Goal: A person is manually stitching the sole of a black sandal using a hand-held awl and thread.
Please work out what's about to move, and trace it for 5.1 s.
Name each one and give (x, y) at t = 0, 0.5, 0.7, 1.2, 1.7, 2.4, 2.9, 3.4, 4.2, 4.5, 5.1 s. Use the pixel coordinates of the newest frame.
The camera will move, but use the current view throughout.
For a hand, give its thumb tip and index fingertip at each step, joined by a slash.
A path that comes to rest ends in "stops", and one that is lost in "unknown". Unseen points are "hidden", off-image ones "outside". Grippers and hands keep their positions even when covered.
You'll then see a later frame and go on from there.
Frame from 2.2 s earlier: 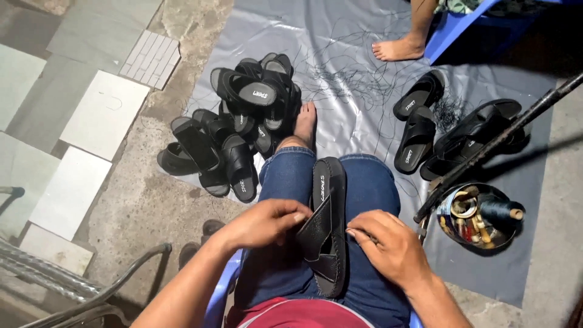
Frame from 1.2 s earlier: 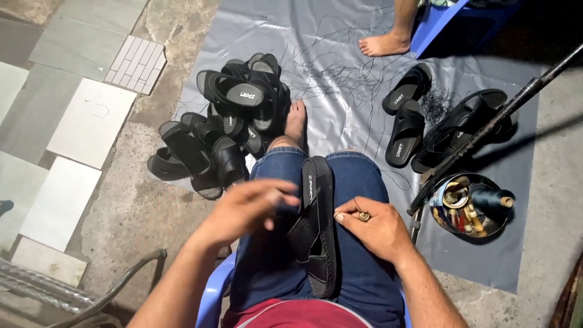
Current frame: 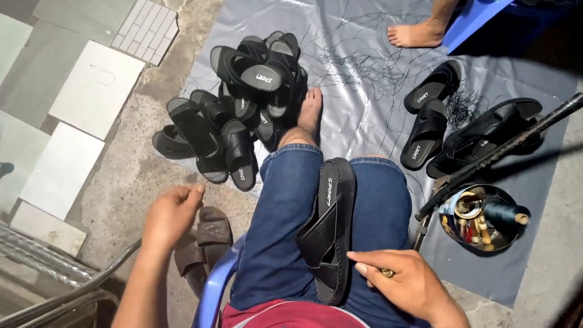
black cross-strap sandal: (330, 232) (338, 230) (339, 228) (346, 234) (322, 230) (324, 231) (330, 226) (335, 226) stops
wooden-handled awl: (385, 272) (379, 256) (384, 250) (393, 247) (368, 257) hidden hidden hidden hidden hidden hidden
left hand: (201, 187)/(196, 214) (324, 254)/(318, 239) (323, 274)/(333, 240) (345, 257)/(342, 250) (303, 240)/(301, 240) (311, 240)/(307, 240) (318, 234)/(320, 227) (328, 238)/(335, 213) (278, 239)/(279, 241) (318, 219)/(324, 218) (315, 225)/(343, 209)
right hand: (361, 268)/(348, 255) (351, 256)/(351, 239) (356, 245)/(356, 240) (368, 248)/(369, 243) (343, 254)/(340, 238) (354, 251)/(332, 237) (361, 241)/(337, 227) (353, 245)/(343, 227) (347, 243)/(342, 230) (348, 242)/(343, 229) (351, 251)/(341, 229)

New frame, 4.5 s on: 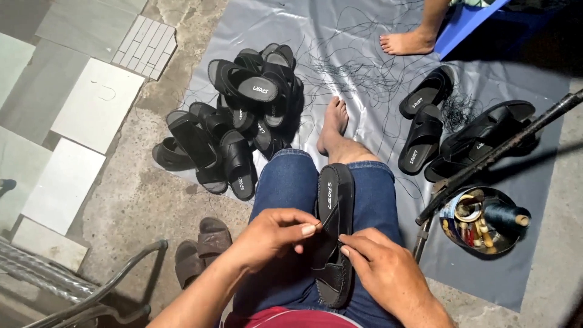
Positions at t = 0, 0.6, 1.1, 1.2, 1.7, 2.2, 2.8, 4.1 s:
black cross-strap sandal: (334, 235) (332, 235) (335, 237) (336, 218) (332, 209) (334, 226) (329, 240) (332, 239)
wooden-handled awl: hidden hidden hidden hidden hidden (384, 253) hidden (374, 245)
left hand: (314, 228)/(320, 227) (311, 234)/(338, 217) (356, 255)/(359, 228) (351, 246)/(353, 239) (336, 231)/(333, 236) (333, 266)/(319, 264) (289, 236)/(300, 224) (306, 224)/(314, 205)
right hand: (345, 250)/(340, 237) (349, 259)/(338, 237) (397, 254)/(375, 223) (397, 251)/(376, 222) (370, 231)/(369, 206) (358, 254)/(364, 257) (358, 251)/(353, 243) (348, 241)/(345, 238)

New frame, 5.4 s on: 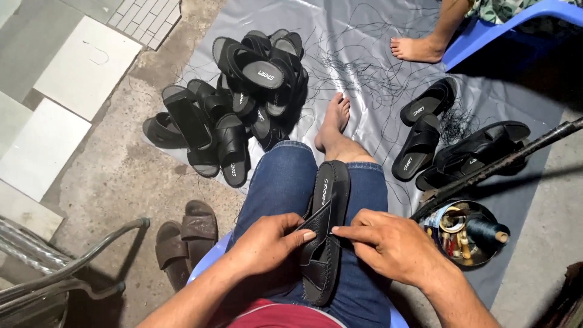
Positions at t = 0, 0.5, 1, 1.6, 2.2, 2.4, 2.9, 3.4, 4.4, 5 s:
left hand: (312, 233)/(305, 241) (310, 233)/(304, 241) (324, 251)/(322, 243) (329, 264)/(338, 245) (321, 264)/(332, 245) (319, 264)/(333, 245) (316, 263)/(331, 242) (275, 243)/(290, 235) (312, 222)/(313, 210) (307, 229)/(340, 224)
right hand: (359, 240)/(333, 232) (360, 241)/(332, 232) (355, 251)/(340, 233) (358, 251)/(347, 236) (350, 248)/(339, 236) (347, 245)/(337, 236) (346, 241)/(340, 234) (340, 245)/(335, 232) (343, 249)/(335, 232) (398, 250)/(375, 223)

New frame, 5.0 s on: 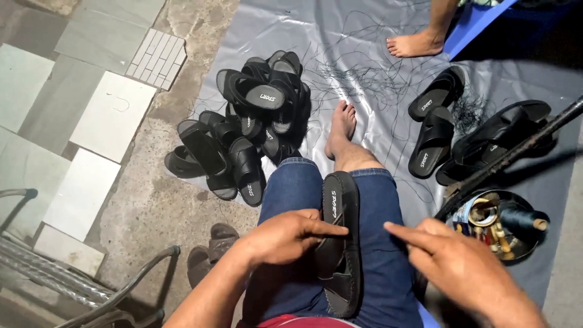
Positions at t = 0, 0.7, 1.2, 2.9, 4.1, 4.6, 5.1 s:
black cross-strap sandal: (340, 244) (345, 247) (341, 246) hidden hidden hidden (334, 223)
wooden-handled awl: hidden (384, 259) hidden hidden hidden hidden (378, 245)
left hand: (316, 241)/(348, 233) (350, 260)/(349, 252) (337, 273)/(342, 266) unknown
right hand: (412, 253)/(386, 228) (366, 256)/(360, 242) (358, 264)/(364, 258) unknown

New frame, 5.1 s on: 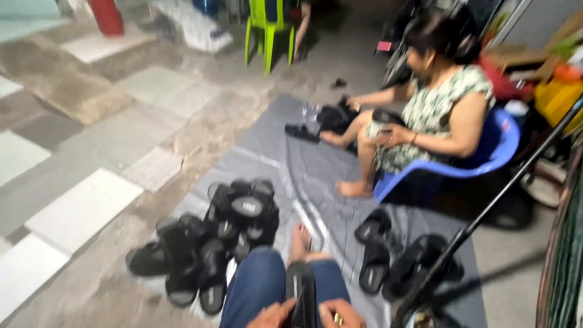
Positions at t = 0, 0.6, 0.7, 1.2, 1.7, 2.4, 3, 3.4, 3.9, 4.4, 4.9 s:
black cross-strap sandal: (302, 301) (301, 314) (300, 313) (300, 305) (299, 311) (301, 313) (299, 313) (302, 313) (300, 315) (304, 316) (300, 314)
wooden-handled awl: (337, 319) (336, 317) (331, 319) (331, 305) (336, 316) (335, 321) (365, 311) (311, 309) (308, 308) hidden hidden
left hand: (289, 322)/(297, 296) (288, 304)/(296, 297) (281, 307)/(292, 301) (270, 304)/(274, 314) (281, 283)/(292, 282) (289, 298)/(298, 294) (220, 284)/(221, 279) (297, 316)/(287, 303) (295, 315)/(288, 309) (302, 319)/(305, 289) (281, 316)/(286, 301)
right hand: (323, 309)/(321, 312) (321, 322)/(315, 308) (320, 321)/(319, 315) (318, 301)/(315, 302) (320, 312)/(319, 312) (317, 316)/(314, 311) (359, 313)/(348, 294) (327, 316)/(308, 307) (327, 316)/(307, 306) (320, 325)/(310, 310) (311, 318)/(306, 309)

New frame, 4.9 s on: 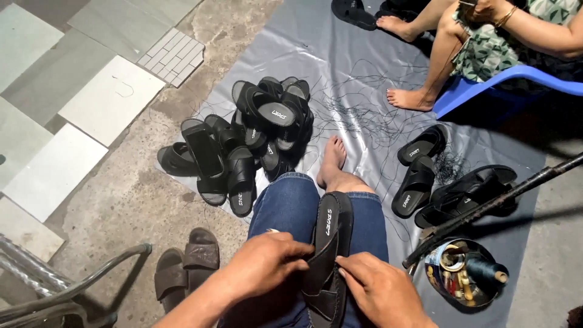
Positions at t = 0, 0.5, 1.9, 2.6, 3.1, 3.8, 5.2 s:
wooden-handled awl: hidden hidden (371, 272) (517, 279) (369, 263) (371, 266) (341, 259)
left hand: (307, 268)/(314, 250) (321, 251)/(326, 252) (344, 259)/(341, 257) (328, 283)/(331, 278) (311, 247)/(309, 259) (311, 227)/(328, 215) (323, 265)/(321, 241)
right hand: (342, 272)/(337, 260) (345, 272)/(339, 260) (350, 273)/(344, 248) (551, 243)/(539, 246) (357, 262)/(350, 254) (352, 261)/(351, 258) (361, 272)/(341, 257)

